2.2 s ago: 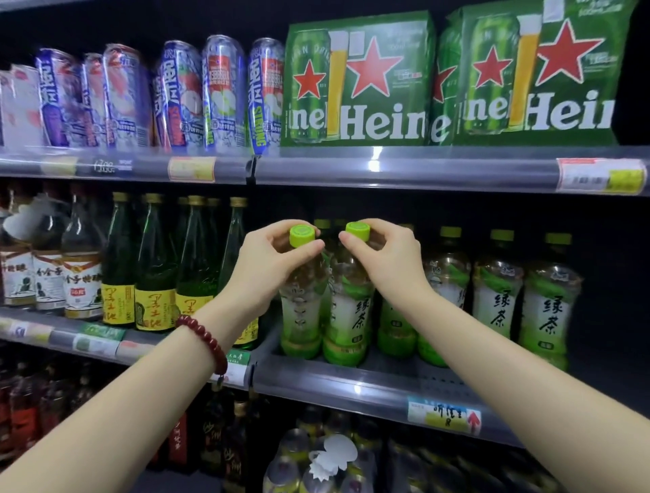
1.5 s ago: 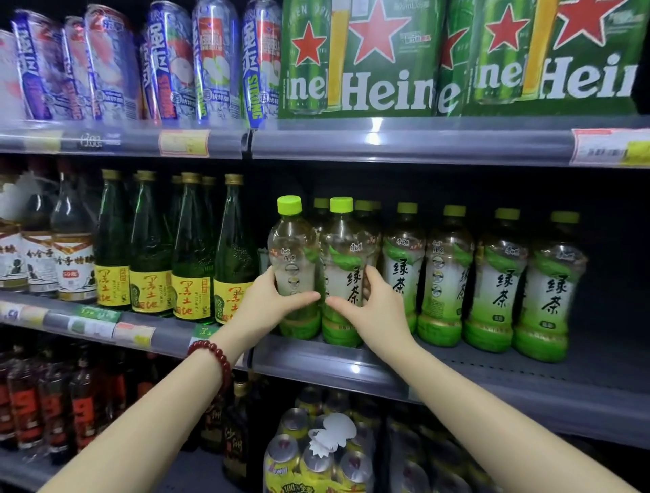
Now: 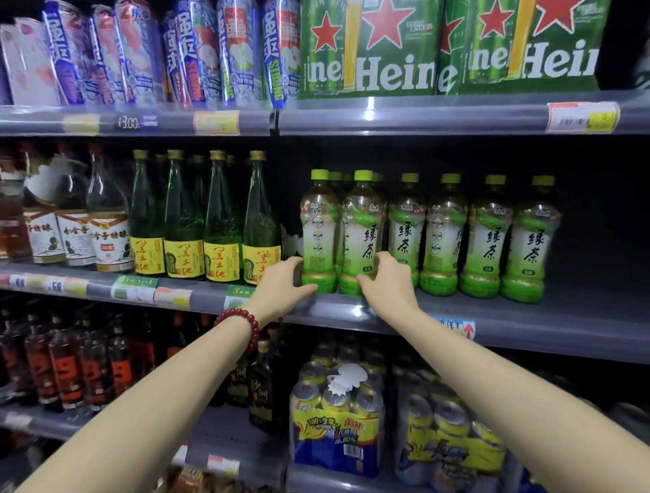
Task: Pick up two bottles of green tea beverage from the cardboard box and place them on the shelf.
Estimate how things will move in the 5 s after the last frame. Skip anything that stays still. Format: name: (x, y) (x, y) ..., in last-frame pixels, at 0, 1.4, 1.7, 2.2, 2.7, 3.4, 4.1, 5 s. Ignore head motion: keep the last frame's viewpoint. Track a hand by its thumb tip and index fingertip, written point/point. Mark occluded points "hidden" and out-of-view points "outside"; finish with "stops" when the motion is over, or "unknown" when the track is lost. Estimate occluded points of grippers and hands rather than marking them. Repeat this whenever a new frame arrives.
green tea bottle: hidden outside outside outside outside outside outside (97, 431)
green tea bottle: hidden outside outside outside outside outside outside (156, 406)
left hand: (317, 282)/(305, 258) outside outside outside outside outside outside (133, 359)/(116, 369)
right hand: (362, 273)/(374, 261) outside outside outside outside outside outside (142, 350)/(151, 359)

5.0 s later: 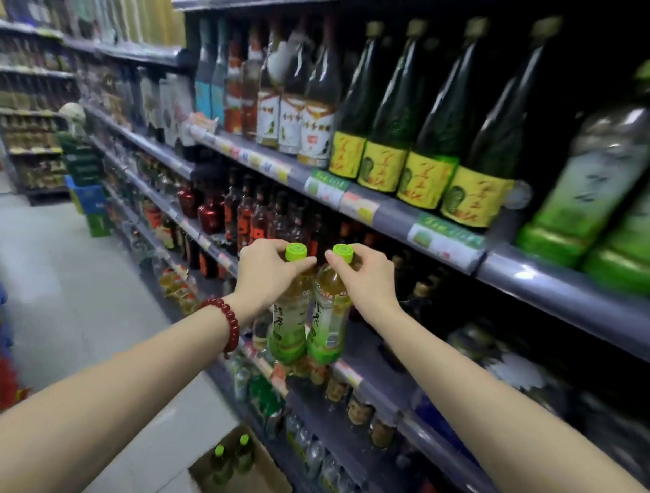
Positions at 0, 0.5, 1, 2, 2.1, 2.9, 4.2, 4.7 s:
green tea bottle: (290, 307) (452, 265) outside outside outside outside outside outside
green tea bottle: (331, 306) (518, 282) outside outside outside outside outside hidden
left hand: (319, 253)/(302, 255) (517, 186)/(463, 194) outside outside outside outside (550, 282)/(521, 253) (266, 313)/(249, 295)
right hand: (328, 248)/(331, 259) (530, 173)/(524, 210) outside outside outside outside outside (336, 320)/(346, 304)

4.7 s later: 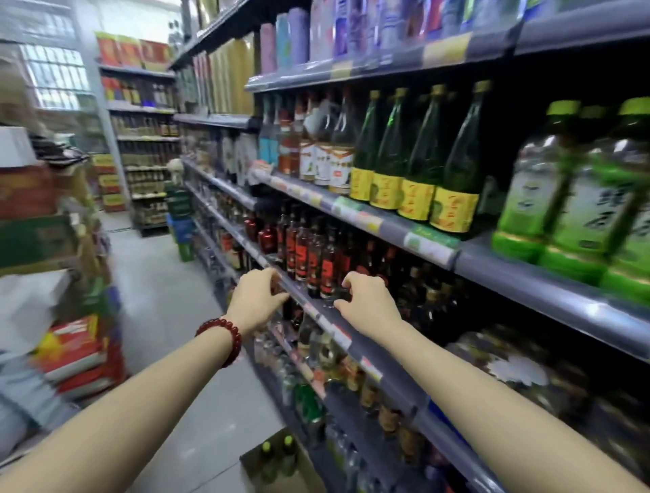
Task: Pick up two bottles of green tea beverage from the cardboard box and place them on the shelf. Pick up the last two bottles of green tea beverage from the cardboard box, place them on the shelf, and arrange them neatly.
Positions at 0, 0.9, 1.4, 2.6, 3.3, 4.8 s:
green tea bottle: (267, 462) (267, 462) (267, 462) (269, 458) (260, 409) (428, 272)
green tea bottle: (288, 456) (288, 456) (288, 456) (284, 454) (278, 407) (479, 296)
left hand: (289, 289)/(279, 279) (264, 354)/(260, 348) (268, 424)/(264, 416) (272, 447)/(268, 442) (265, 390)/(263, 389) (469, 210)/(458, 216)
right hand: (336, 297)/(347, 288) (287, 351)/(292, 347) (287, 420)/(289, 416) (279, 447)/(282, 439) (273, 390)/(277, 389) (482, 212)/(488, 221)

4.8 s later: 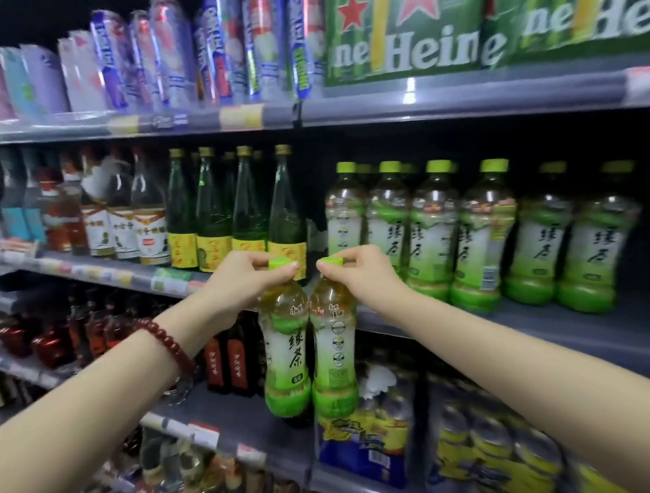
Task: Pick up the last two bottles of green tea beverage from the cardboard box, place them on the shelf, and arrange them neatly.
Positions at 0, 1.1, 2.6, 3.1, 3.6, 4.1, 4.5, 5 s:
green tea bottle: (285, 338) (562, 259) (550, 240) stops
green tea bottle: (334, 338) outside (617, 245) (621, 245) (623, 246) (617, 245) stops
left hand: (305, 265)/(296, 271) (633, 152)/(594, 167) (562, 275)/(515, 239) (564, 264)/(511, 239) (567, 284)/(514, 248) (555, 282)/(512, 251) (511, 275)/(504, 269) (428, 253)/(405, 241)
right hand: (315, 263)/(321, 268) (646, 148)/(637, 164) (593, 275)/(603, 255) (591, 271)/(603, 259) (604, 281)/(605, 259) (604, 282)/(620, 266) (614, 283)/(626, 266) (474, 255)/(498, 247)

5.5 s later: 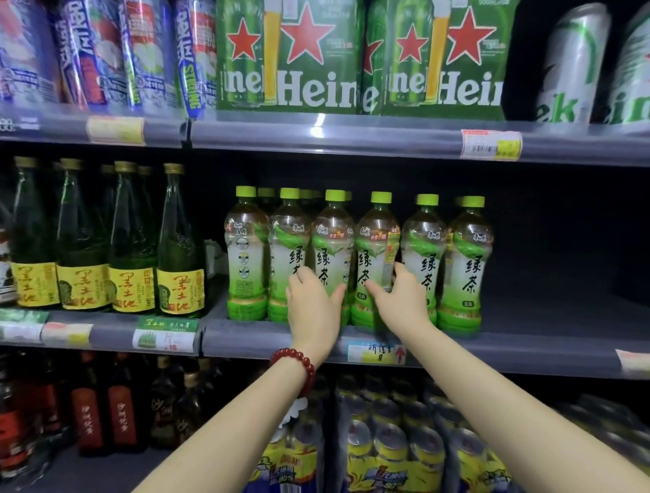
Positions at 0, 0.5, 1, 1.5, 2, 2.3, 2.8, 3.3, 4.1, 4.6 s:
left hand: (343, 279)/(310, 272) (348, 286)/(313, 268) (348, 288)/(311, 274) (346, 302)/(308, 263) (311, 301)/(299, 284) (262, 298)/(252, 284) (247, 277)/(232, 262) (254, 276)/(244, 264) (258, 290)/(239, 274) (253, 292)/(231, 282)
right hand: (366, 277)/(390, 258) (368, 278)/(392, 257) (365, 280)/(385, 261) (373, 294)/(393, 266) (352, 303)/(359, 287) (302, 297)/(310, 282) (286, 279)/(296, 276) (278, 276)/(306, 261) (266, 286)/(299, 268) (277, 287)/(301, 274)

